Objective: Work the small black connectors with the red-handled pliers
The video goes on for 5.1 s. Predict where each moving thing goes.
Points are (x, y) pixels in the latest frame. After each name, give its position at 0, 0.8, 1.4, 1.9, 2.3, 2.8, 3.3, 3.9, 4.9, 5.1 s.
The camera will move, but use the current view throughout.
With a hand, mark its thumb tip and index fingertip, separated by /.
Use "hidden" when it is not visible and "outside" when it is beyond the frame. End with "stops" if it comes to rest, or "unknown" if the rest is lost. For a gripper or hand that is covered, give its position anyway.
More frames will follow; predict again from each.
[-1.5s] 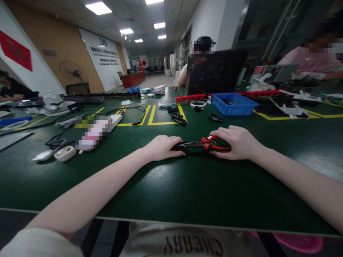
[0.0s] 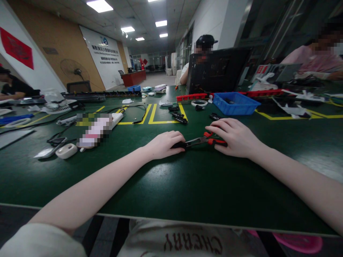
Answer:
red-handled needle-nose pliers: (207, 139) (214, 136) (211, 141) stops
right hand: (214, 142)/(207, 129) (219, 137)/(213, 131) (209, 146)/(213, 137) (212, 141)/(209, 136) (210, 142)/(211, 138) (210, 140)/(212, 138) stops

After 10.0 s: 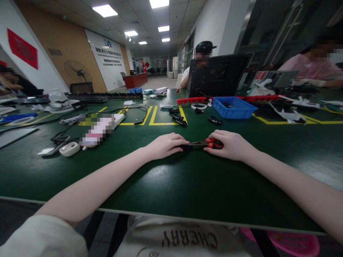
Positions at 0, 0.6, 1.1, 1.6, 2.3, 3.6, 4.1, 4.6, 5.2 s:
small black connector: (185, 147) (185, 147) (185, 147) (184, 147) (185, 147) (183, 144) (182, 144) (180, 145) (177, 146)
left hand: (182, 150)/(190, 144) (183, 149)/(190, 143) (183, 150)/(190, 143) (182, 150)/(190, 144) (183, 150)/(190, 142) (177, 144)/(188, 142) (182, 148)/(185, 144) (182, 150)/(183, 146) (180, 150)/(181, 146)
right hand: (206, 149)/(210, 143) (206, 148)/(210, 142) (206, 149)/(210, 142) (205, 149)/(210, 143) (205, 145)/(208, 135) (210, 149)/(207, 138) (213, 145)/(213, 135) (210, 144)/(214, 131) (209, 146)/(210, 130)

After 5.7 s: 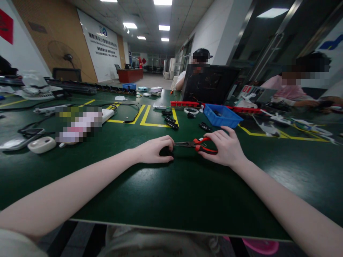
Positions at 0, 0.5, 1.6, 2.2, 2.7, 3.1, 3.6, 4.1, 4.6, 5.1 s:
red-handled needle-nose pliers: (197, 145) (192, 150) (193, 149) (195, 150) (195, 152) (192, 154) stops
left hand: (172, 160)/(171, 153) (172, 160)/(180, 145) (175, 155)/(175, 139) (175, 157)/(179, 145) (175, 162)/(180, 145) stops
right hand: (200, 151)/(203, 138) (195, 155)/(200, 143) (196, 154)/(199, 142) (199, 156)/(198, 144) (198, 157)/(197, 144) (196, 158)/(197, 147) (196, 159)/(197, 147) (198, 153)/(196, 141) (198, 156)/(198, 143) (198, 157)/(196, 145)

